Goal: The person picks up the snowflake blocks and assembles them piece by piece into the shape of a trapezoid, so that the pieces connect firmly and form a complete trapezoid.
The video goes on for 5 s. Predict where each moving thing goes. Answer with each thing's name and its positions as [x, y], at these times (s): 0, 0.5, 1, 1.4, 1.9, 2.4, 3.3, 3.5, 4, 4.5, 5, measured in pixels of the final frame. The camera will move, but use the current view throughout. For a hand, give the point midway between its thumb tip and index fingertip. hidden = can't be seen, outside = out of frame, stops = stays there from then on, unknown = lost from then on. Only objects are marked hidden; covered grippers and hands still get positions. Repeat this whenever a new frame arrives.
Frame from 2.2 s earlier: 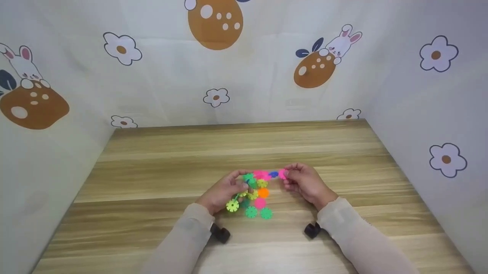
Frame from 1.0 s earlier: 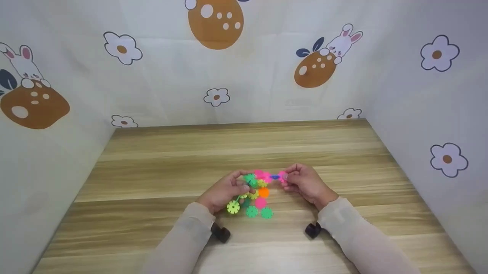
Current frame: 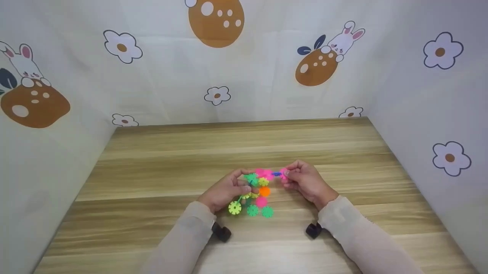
right hand: [283, 174] [281, 172] [273, 175] stops

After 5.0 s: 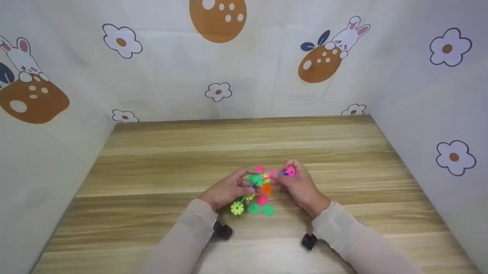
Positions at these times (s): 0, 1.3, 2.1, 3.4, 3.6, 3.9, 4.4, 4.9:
multicolored snowflake block chain: [257, 182] [253, 179] [254, 182] [240, 186] [237, 190] stops
green snowflake block: [268, 210] [268, 210] [268, 210] [268, 210] [268, 210] [268, 209] [269, 188] [267, 166]
left hand: [255, 185] [253, 181] [252, 179] [240, 168] stops
right hand: [276, 175] [277, 169] [268, 179] [263, 199] [264, 206] [268, 212] [269, 189] [265, 166]

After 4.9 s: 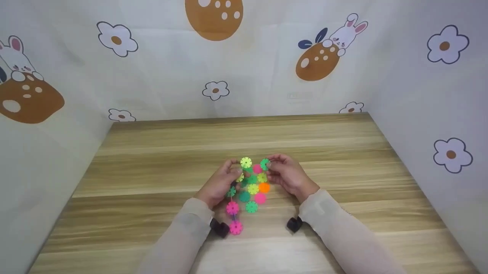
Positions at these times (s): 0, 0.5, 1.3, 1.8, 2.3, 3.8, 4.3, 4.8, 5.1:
yellow snowflake block: [262, 178] [262, 178] [262, 178] [262, 178] [262, 178] [264, 181] [267, 167] stops
right hand: [263, 164] [263, 166] [260, 172] [257, 173] [256, 174] [262, 183] [264, 167] stops

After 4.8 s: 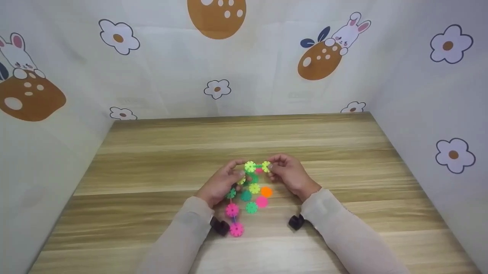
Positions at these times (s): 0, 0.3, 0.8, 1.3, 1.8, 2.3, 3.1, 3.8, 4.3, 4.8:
pink snowflake block: [258, 170] [258, 170] [258, 170] [258, 170] [270, 178] [270, 176] [272, 163] [271, 166] [270, 163] [269, 162]
right hand: [265, 167] [265, 168] [264, 169] [264, 164] [266, 178] [268, 177] [270, 166] [265, 171] [269, 184] [266, 194]

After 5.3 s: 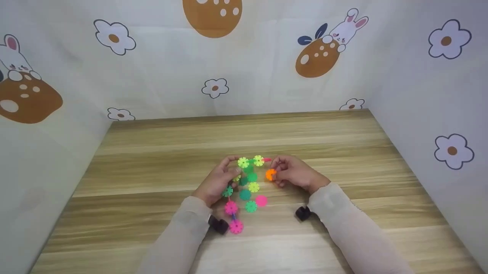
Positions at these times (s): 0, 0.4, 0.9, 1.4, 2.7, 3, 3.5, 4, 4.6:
orange snowflake block: [271, 175] [275, 164] [276, 160] [276, 162] [271, 157] [270, 157] [269, 155] stops
pink snowflake block: [262, 201] [262, 201] [262, 201] [262, 201] [262, 201] [266, 201] [269, 174] [269, 170] [269, 170]
right hand: [270, 176] [274, 165] [275, 161] [274, 163] [259, 204] [264, 204] [263, 176] [266, 169] [274, 171]

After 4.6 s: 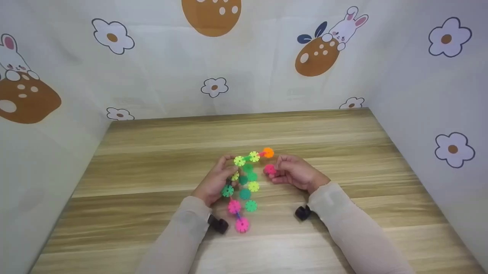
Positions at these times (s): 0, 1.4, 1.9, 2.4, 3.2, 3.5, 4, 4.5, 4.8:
orange snowflake block: [268, 153] [273, 155] [271, 152] [273, 153] [273, 154] [273, 153] [273, 154] [263, 148] [260, 145]
pink snowflake block: [269, 170] [269, 163] [271, 162] [271, 164] [269, 163] [270, 161] [270, 159] [261, 154] [258, 152]
right hand: [274, 171] [270, 158] [268, 158] [268, 158] [267, 158] [266, 158] [266, 158] [266, 168] [254, 202]

